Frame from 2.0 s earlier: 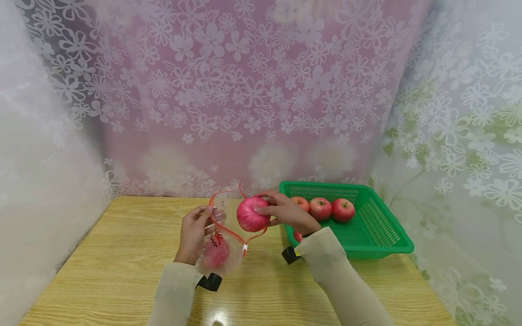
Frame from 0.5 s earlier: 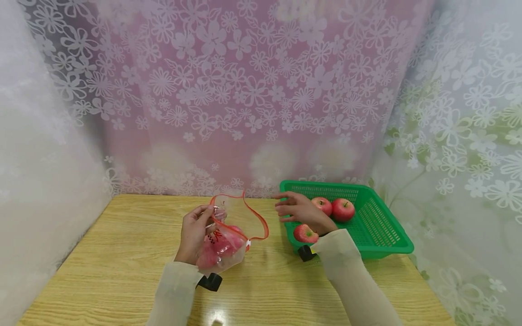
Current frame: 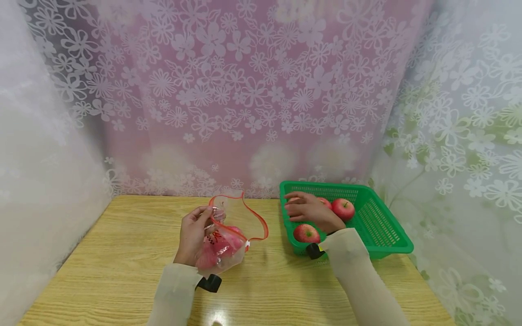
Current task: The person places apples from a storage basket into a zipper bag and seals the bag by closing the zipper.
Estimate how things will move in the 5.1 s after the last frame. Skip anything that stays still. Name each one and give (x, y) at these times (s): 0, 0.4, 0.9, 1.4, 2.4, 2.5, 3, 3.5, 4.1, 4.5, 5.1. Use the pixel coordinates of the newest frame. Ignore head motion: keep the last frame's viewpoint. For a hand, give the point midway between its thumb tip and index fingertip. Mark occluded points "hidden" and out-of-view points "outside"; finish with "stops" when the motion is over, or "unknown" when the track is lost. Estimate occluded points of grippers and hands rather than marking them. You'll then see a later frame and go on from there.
right hand: (291, 201) (300, 202) (308, 203) (312, 207) (308, 222) (307, 224) (303, 228) (304, 230) (306, 231) (305, 229) (307, 226)

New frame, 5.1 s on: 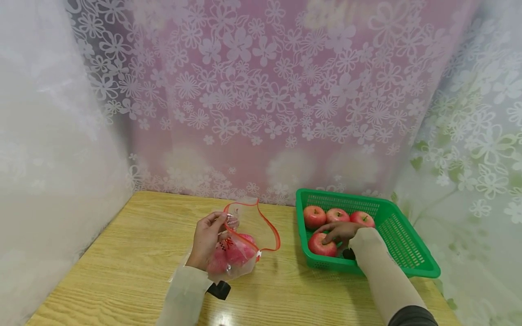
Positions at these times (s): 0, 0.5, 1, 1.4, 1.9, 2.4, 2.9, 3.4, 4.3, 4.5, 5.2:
red apple: (323, 244) (325, 240) (328, 231) (330, 225) (321, 221) (304, 223) (288, 227) (278, 231) (273, 234) (274, 234) (240, 253)
right hand: (323, 237) (327, 229) (333, 219) (335, 215) (328, 210) (311, 211) (294, 215) (284, 220) (278, 222) (278, 222) (282, 223)

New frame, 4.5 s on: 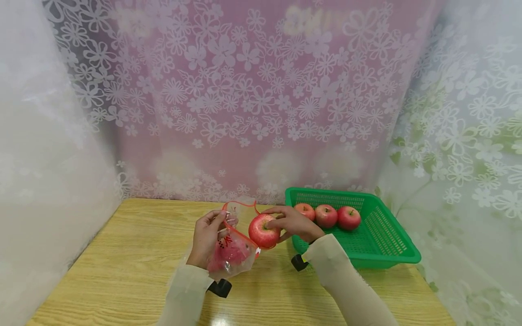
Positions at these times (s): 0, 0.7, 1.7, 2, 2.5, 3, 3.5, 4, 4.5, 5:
clear zipper bag with red zip: (234, 244) (223, 245) (222, 245) (222, 245) (222, 244) (221, 244) (221, 244) (221, 245) (225, 241) (229, 234)
red apple: (264, 231) (232, 251) (231, 251) (231, 251) (232, 251) (231, 251) (231, 252) (230, 254) (226, 254) (226, 256)
left hand: (231, 211) (231, 210) (230, 209) (230, 210) (230, 210) (229, 211) (229, 211) (227, 210) (224, 208) (219, 203)
right hand: (268, 219) (272, 221) (270, 227) (268, 229) (266, 235) (263, 240) (265, 244) (265, 246) (265, 233) (265, 217)

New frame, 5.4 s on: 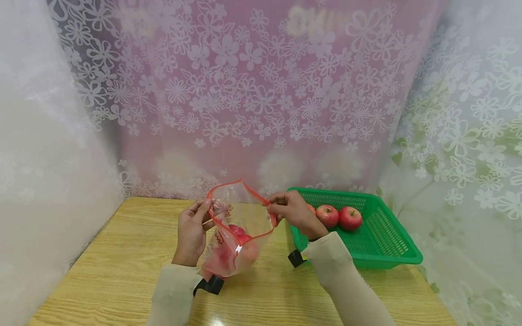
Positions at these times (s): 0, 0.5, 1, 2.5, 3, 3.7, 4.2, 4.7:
clear zipper bag with red zip: (236, 232) (239, 234) (241, 237) (243, 242) stops
left hand: (217, 200) (223, 203) (229, 204) (232, 208) stops
right hand: (270, 207) (273, 207) (277, 211) (278, 218) (281, 214) (295, 206) (314, 198) (334, 195)

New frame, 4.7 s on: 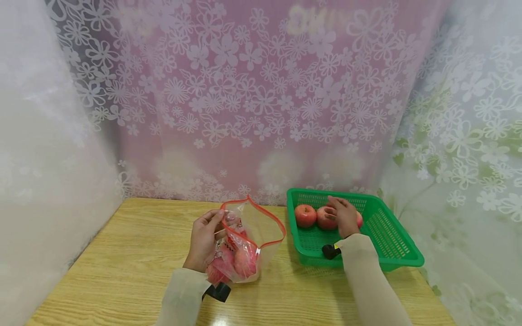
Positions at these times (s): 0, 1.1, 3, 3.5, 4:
right hand: (335, 197) (367, 202) unknown

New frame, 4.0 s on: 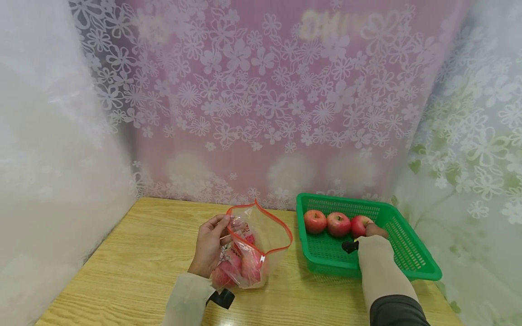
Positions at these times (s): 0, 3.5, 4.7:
red apple: (362, 227) hidden (342, 207)

